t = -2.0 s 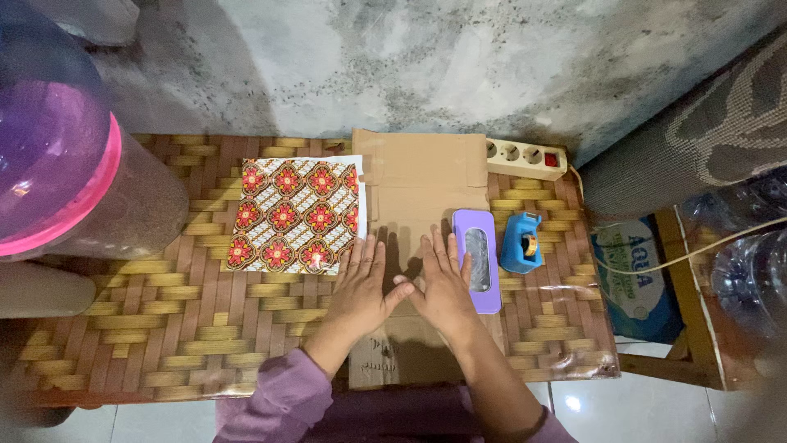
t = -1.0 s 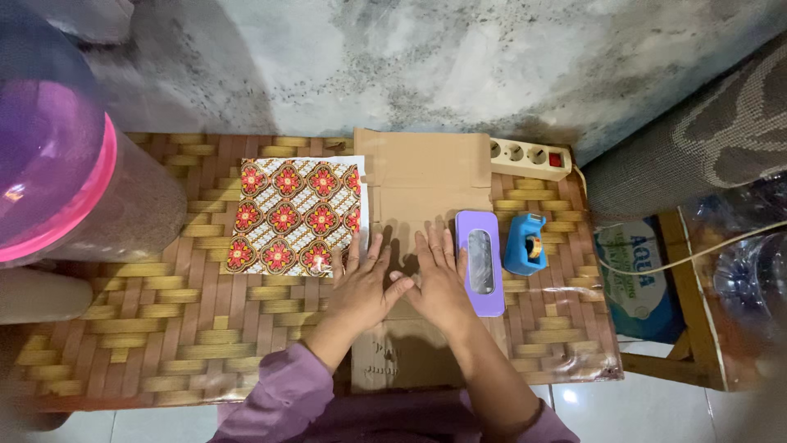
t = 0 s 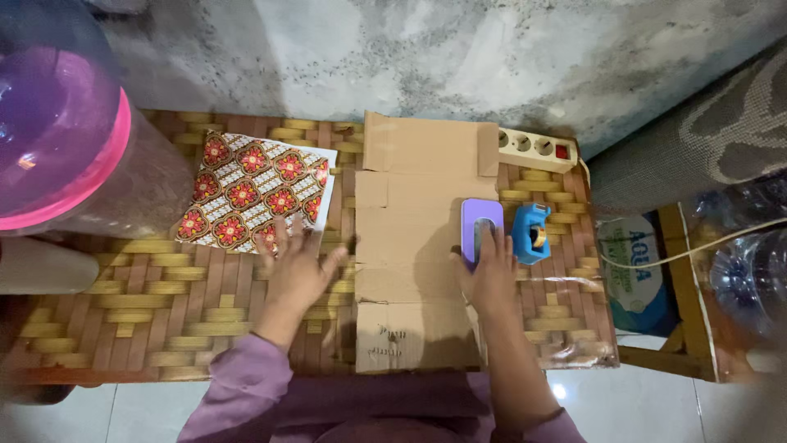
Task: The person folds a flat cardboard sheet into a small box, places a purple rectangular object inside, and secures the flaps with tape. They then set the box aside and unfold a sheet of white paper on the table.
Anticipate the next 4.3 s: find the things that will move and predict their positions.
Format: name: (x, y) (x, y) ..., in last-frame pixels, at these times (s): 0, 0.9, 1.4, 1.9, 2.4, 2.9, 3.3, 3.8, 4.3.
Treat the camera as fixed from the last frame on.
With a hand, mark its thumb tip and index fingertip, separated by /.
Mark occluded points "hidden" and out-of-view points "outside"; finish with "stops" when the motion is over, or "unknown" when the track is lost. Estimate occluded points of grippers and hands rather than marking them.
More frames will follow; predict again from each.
brown cardboard sheet: (421, 244) (430, 254) (383, 243) (366, 247) (361, 243) (401, 234) (402, 235) (395, 236) (383, 242)
purple rectangular tin: (482, 240) (437, 240) (386, 241) (379, 240) (368, 244) hidden hidden hidden (375, 238)
left hand: (345, 247)/(319, 222) (342, 333)/(366, 322) (229, 242)/(239, 236) (283, 280)/(285, 268) (292, 254)/(324, 243) (372, 267)/(362, 238) (379, 266)/(366, 239) (362, 257)/(342, 226) (342, 249)/(333, 241)
right hand: (453, 258)/(487, 226) (433, 257)/(435, 213) (382, 267)/(395, 220) (379, 249)/(389, 220) (368, 257)/(379, 223) (379, 253)/(385, 222) (399, 238)/(391, 218) (406, 236)/(408, 214) (374, 243)/(370, 229)

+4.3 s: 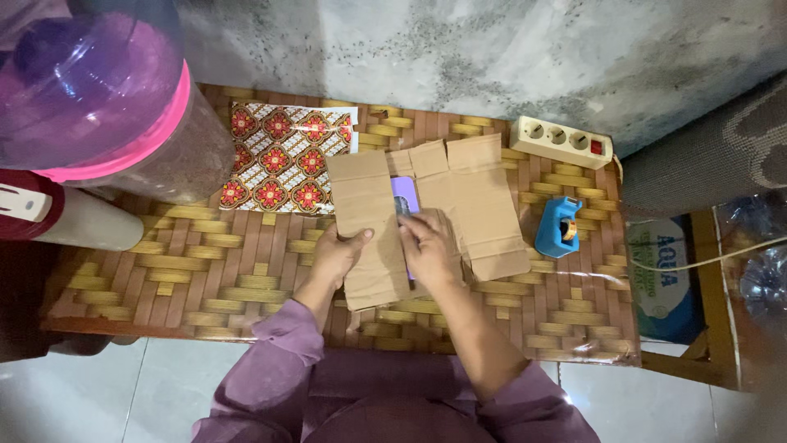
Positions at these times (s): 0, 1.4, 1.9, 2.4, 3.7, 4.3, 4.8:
brown cardboard sheet: (418, 224) (421, 225) (426, 227) (431, 222) (417, 219) (432, 212) (436, 220)
purple rectangular tin: (407, 221) (446, 216) (425, 223) (413, 227) (409, 223) (391, 218) hidden
left hand: (370, 232)/(361, 224) (372, 228)/(363, 218) (370, 230)/(362, 219) (395, 235)/(361, 188) (370, 248)/(329, 205) (343, 223)/(362, 206) (402, 243)/(403, 219)
right hand: (403, 229)/(400, 214) (456, 223)/(471, 200) (437, 228)/(447, 209) (420, 231)/(431, 212) (417, 223)/(430, 210) (400, 221)/(414, 207) (462, 200)/(437, 203)

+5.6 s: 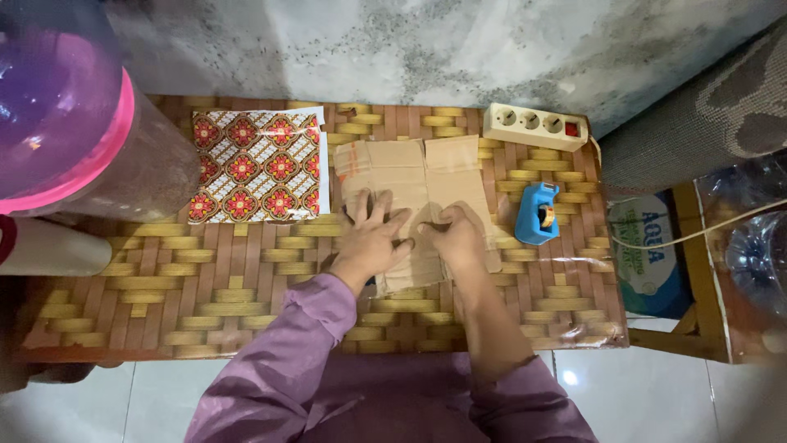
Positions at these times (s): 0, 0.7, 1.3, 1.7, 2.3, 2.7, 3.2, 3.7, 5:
brown cardboard sheet: (413, 214) (420, 216) (393, 211) (379, 220) (334, 236) (410, 225) (410, 222) (417, 217) (400, 207)
left hand: (407, 249)/(406, 214) (412, 253)/(406, 214) (397, 241)/(395, 205) (358, 228)/(337, 187) (312, 244)/(300, 216) (390, 229)/(374, 201) (411, 310)/(388, 238) (385, 278)/(380, 237) (340, 250)/(355, 250)
right hand: (423, 230)/(445, 220) (474, 232)/(487, 230) (404, 237)/(411, 225) (383, 249)/(409, 211) (340, 286)/(365, 234) (422, 257)/(444, 215) (421, 307)/(441, 248) (416, 299)/(434, 255) (465, 279)/(476, 249)

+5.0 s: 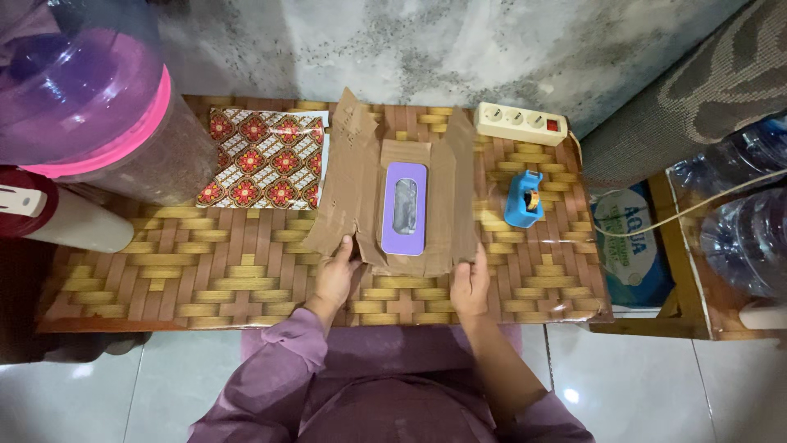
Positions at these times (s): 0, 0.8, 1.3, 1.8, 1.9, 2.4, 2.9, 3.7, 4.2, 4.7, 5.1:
brown cardboard sheet: (400, 197) (403, 198) (403, 197) (406, 196) (406, 196) (394, 196) (399, 196) (398, 196) (357, 208) (382, 209) (386, 207)
purple rectangular tin: (405, 208) (405, 208) (405, 208) (405, 208) (405, 208) (405, 208) (400, 204) (396, 204) (518, 187) (488, 223) (486, 226)
left hand: (344, 238)/(357, 240) (304, 234)/(309, 230) (310, 235)/(317, 234) (328, 233)/(328, 220) (327, 233)/(327, 221) (305, 250)/(312, 245) (311, 252)/(316, 248) (306, 258)/(307, 250) (276, 269)/(251, 248) (331, 284)/(321, 247) (352, 280)/(360, 250)
right hand: (460, 260)/(470, 234) (489, 256)/(475, 258) (494, 257)/(474, 242) (493, 254)/(472, 243) (493, 252)/(473, 243) (404, 270)/(411, 270) (413, 256)/(400, 223) (380, 240)/(416, 190) (496, 229)/(536, 193) (467, 253)/(500, 225) (489, 218)/(493, 207)

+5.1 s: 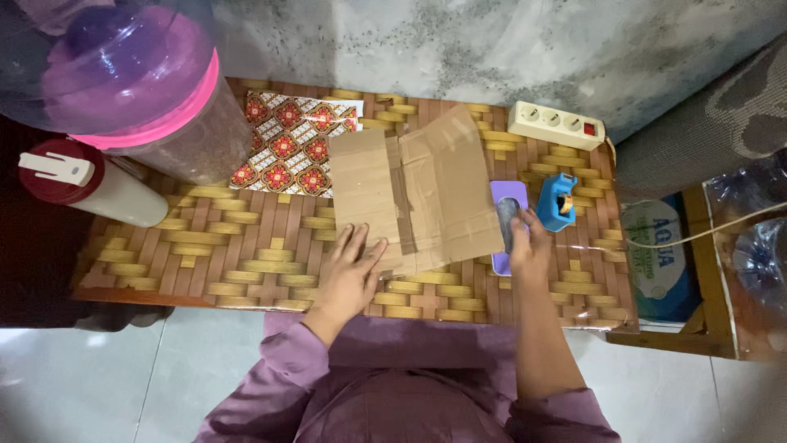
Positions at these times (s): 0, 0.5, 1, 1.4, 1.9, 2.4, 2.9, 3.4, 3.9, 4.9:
brown cardboard sheet: (413, 199) (389, 194) (387, 199) (393, 204) (401, 199) (394, 206) (394, 200) (399, 203) (401, 213) (399, 227)
left hand: (374, 270)/(385, 241) (382, 273)/(395, 247) (382, 268)/(363, 225) (385, 266)/(369, 215) (356, 256)/(352, 235) (385, 237)/(379, 223) (376, 250)/(369, 224) (347, 220)/(328, 201) (346, 215)/(336, 189) (355, 246)/(352, 230)
right hand: (515, 219)/(518, 207) (414, 251)/(417, 214) (388, 266)/(392, 228) (419, 225)/(435, 204) (424, 222)/(428, 205) (420, 225)/(425, 197) (413, 253)/(415, 191) (427, 246)/(416, 189) (428, 228)/(414, 198) (454, 271)/(468, 261)

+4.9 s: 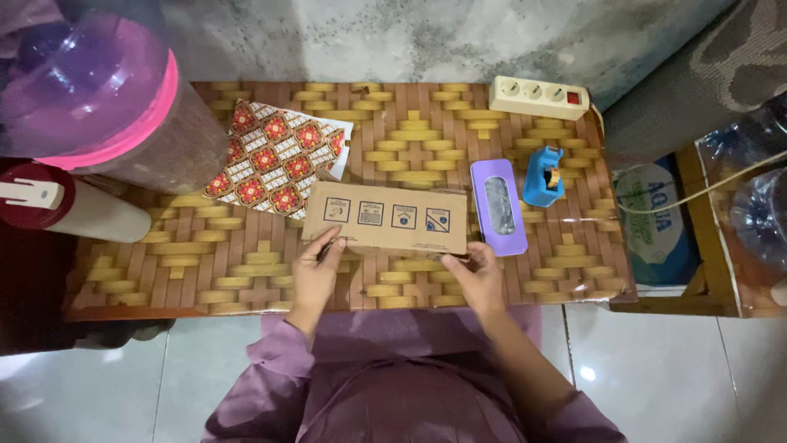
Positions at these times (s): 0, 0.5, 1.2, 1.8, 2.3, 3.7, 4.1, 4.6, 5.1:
brown cardboard sheet: (387, 217) (400, 203) (399, 199) stops
blue tape dispenser: (544, 177) (544, 177) (546, 176) (562, 194) (549, 201) (546, 202) (550, 197) stops
left hand: (344, 240)/(340, 225) (383, 255)/(387, 176) (396, 248)/(402, 195) (398, 246)/(402, 191) (399, 246)/(403, 190) (400, 244)/(402, 188) (399, 245)/(401, 188) (398, 244)/(400, 189) (401, 240)/(397, 181)
right hand: (447, 256)/(461, 245) (451, 221)/(453, 213) (547, 176)/(575, 171) (524, 211)/(602, 182) (540, 217)/(552, 190) (564, 207)/(559, 211) (569, 220)/(567, 223) (559, 225)/(557, 229) (442, 234)/(451, 213)

